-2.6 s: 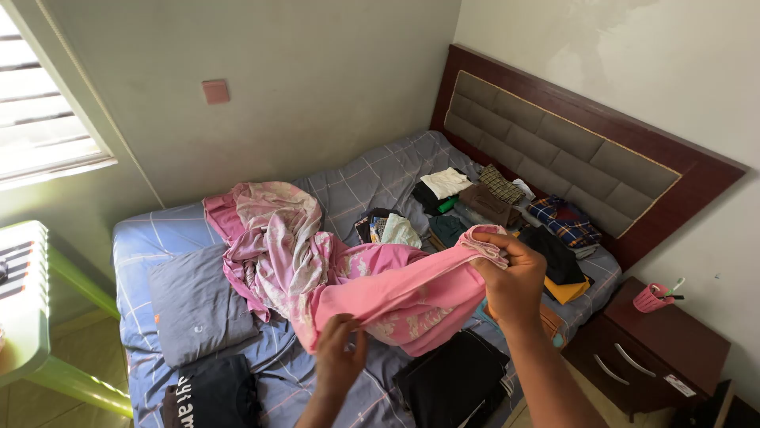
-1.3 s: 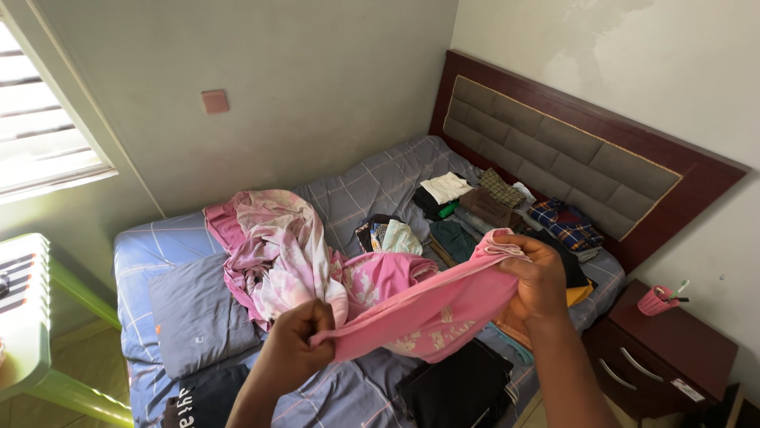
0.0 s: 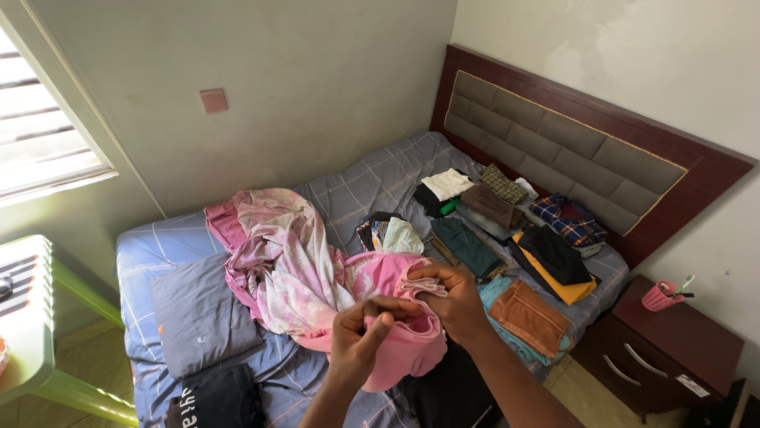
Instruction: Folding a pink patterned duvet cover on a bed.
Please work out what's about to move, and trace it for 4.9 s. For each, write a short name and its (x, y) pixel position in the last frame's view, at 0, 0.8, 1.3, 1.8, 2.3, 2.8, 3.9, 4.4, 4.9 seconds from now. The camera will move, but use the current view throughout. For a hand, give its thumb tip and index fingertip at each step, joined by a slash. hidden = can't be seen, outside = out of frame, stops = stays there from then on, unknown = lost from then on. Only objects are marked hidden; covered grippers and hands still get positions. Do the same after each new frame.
pink patterned duvet cover: (327, 291) (311, 285) (329, 289) (353, 300) (351, 296) (368, 293) (341, 305) (328, 315) (324, 318)
left hand: (389, 313)/(383, 331) (390, 307)/(375, 314) (365, 351)/(358, 334) (272, 326)/(261, 306) (268, 344)/(268, 328) (221, 338)/(220, 344) (435, 310)/(418, 300) (390, 325)/(386, 321) (402, 332)/(399, 328)
right hand: (415, 295)/(410, 279) (420, 299)/(412, 281) (457, 277)/(454, 258) (515, 253)/(517, 236) (543, 247)/(548, 237) (595, 237)/(604, 223) (507, 271)/(510, 256) (507, 289)/(506, 270) (495, 297)/(497, 283)

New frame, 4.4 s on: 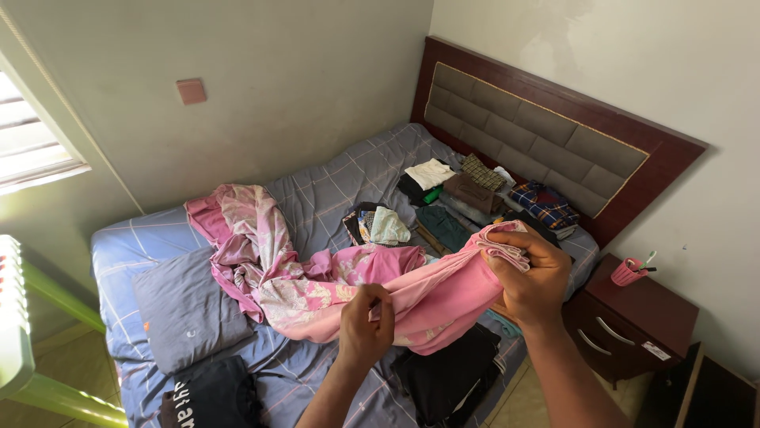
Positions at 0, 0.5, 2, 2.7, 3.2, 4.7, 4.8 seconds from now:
pink patterned duvet cover: (327, 289) (323, 291) (324, 293) (324, 288) (299, 286) (309, 286) (312, 286)
left hand: (384, 298)/(381, 294) (396, 304)/(393, 300) (277, 352)/(275, 327) (428, 325)/(431, 303) (362, 285)/(369, 280) (352, 337)/(357, 324) (360, 344)/(368, 324)
right hand: (492, 254)/(491, 238) (482, 262)/(484, 248) (525, 276)/(523, 263) (519, 316)/(513, 306) (498, 287)/(495, 278) (470, 273)/(463, 257) (467, 275)/(460, 257)

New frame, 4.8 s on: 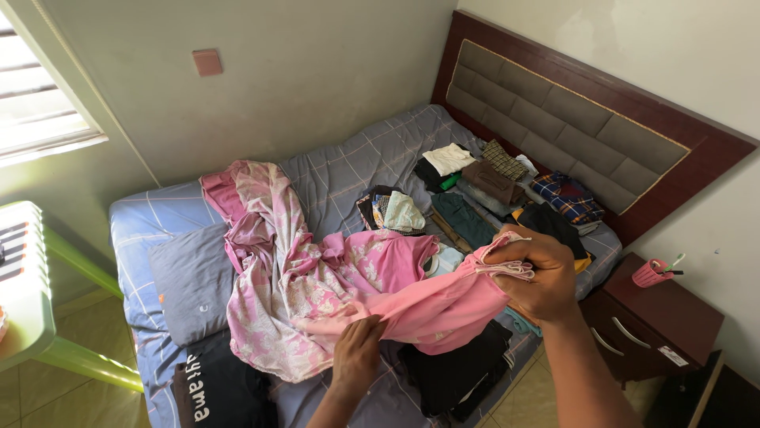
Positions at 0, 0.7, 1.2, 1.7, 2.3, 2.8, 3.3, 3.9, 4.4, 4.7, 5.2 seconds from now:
pink patterned duvet cover: (330, 281) (332, 283) (351, 277) (347, 284) (367, 278) (336, 268) (323, 264) (321, 266) (323, 265) (328, 260) (330, 279)
left hand: (375, 340)/(384, 321) (372, 371)/(355, 368) (349, 340)/(310, 341) (404, 364)/(409, 331) (324, 263)/(342, 269) (415, 304)/(384, 303) (405, 267)/(382, 277) (399, 257)/(395, 270) (388, 300)/(374, 291) (366, 297)/(362, 284) (376, 310)/(375, 309)
right hand: (497, 282)/(491, 263) (520, 261)/(519, 246) (540, 224)/(546, 209) (553, 228)/(560, 214) (519, 232)/(522, 215) (471, 228)/(471, 213) (413, 264)/(410, 252) (403, 281)/(403, 241) (458, 262)/(447, 240) (471, 260)/(460, 240) (467, 262)/(455, 242)

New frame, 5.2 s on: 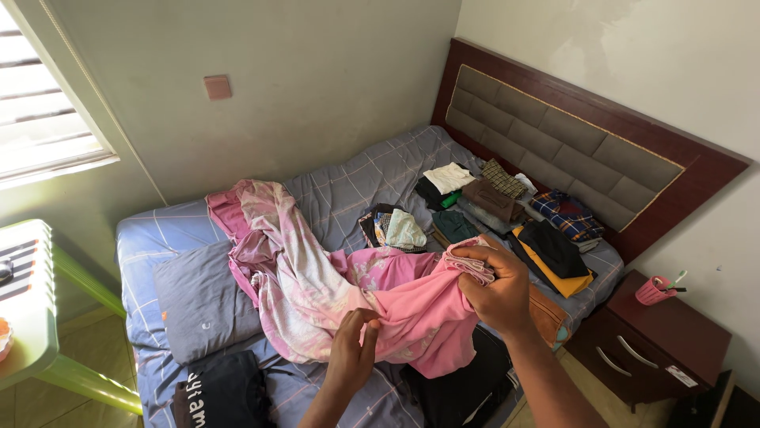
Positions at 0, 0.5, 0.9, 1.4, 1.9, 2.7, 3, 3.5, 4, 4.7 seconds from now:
left hand: (377, 323)/(377, 322) (354, 329)/(351, 305) (350, 320)/(356, 307) (339, 318)/(339, 315) (389, 349)/(386, 331) (351, 329)/(340, 331) (387, 355)/(376, 343) (425, 351)/(432, 349) (363, 307)/(374, 307) (413, 369)/(400, 354)
right hand: (466, 275)/(454, 256) (469, 272)/(458, 252) (468, 271)/(457, 252) (469, 270)/(458, 252) (466, 272)/(455, 255) (484, 264)/(473, 244) (484, 263)/(477, 243) (460, 271)/(454, 251) (463, 274)/(456, 256) (455, 272)/(450, 257)

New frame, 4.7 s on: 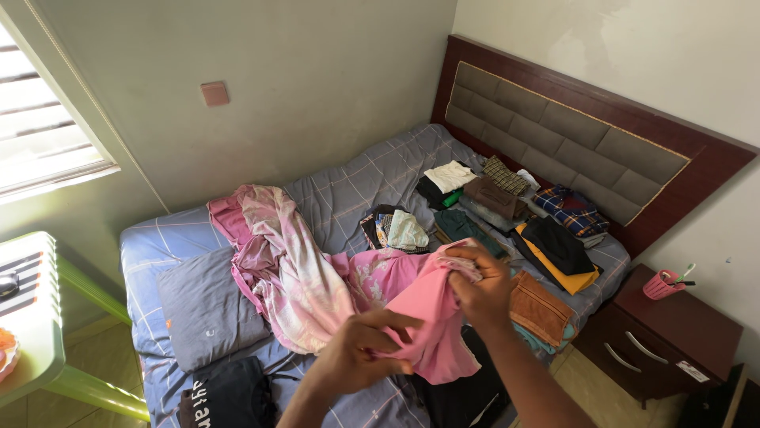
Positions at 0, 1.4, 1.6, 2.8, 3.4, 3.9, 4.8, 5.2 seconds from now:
pink patterned duvet cover: (332, 291) (312, 284) (325, 282) (329, 296) (332, 293) (326, 288) stops
left hand: (410, 371)/(397, 356) (356, 319)/(353, 302) (352, 325)/(347, 317) (386, 349)/(384, 327) (336, 341)/(321, 343) (363, 321)/(354, 328) (372, 376)/(351, 378) (362, 359)/(343, 364)
right hand: (452, 272)/(446, 256) (438, 310)/(419, 295) (446, 302)/(428, 289) (445, 310)/(434, 304) (451, 333)/(440, 330) (455, 342)/(442, 340) (451, 313)/(443, 309) (456, 313)/(448, 307)

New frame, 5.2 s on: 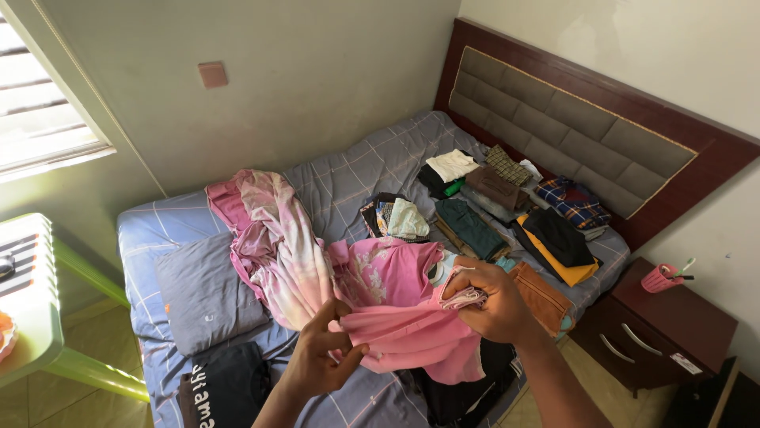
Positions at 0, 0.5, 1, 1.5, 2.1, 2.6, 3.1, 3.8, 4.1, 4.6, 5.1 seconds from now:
left hand: (365, 350)/(345, 355) (362, 352)/(340, 358) (360, 346)/(327, 349) (340, 330)/(338, 326) (369, 356)/(367, 346) (412, 339)/(404, 326) (386, 335)/(373, 334) (377, 330)/(372, 327) (374, 336)/(373, 336) (371, 336)/(381, 323) (381, 347)/(394, 343)

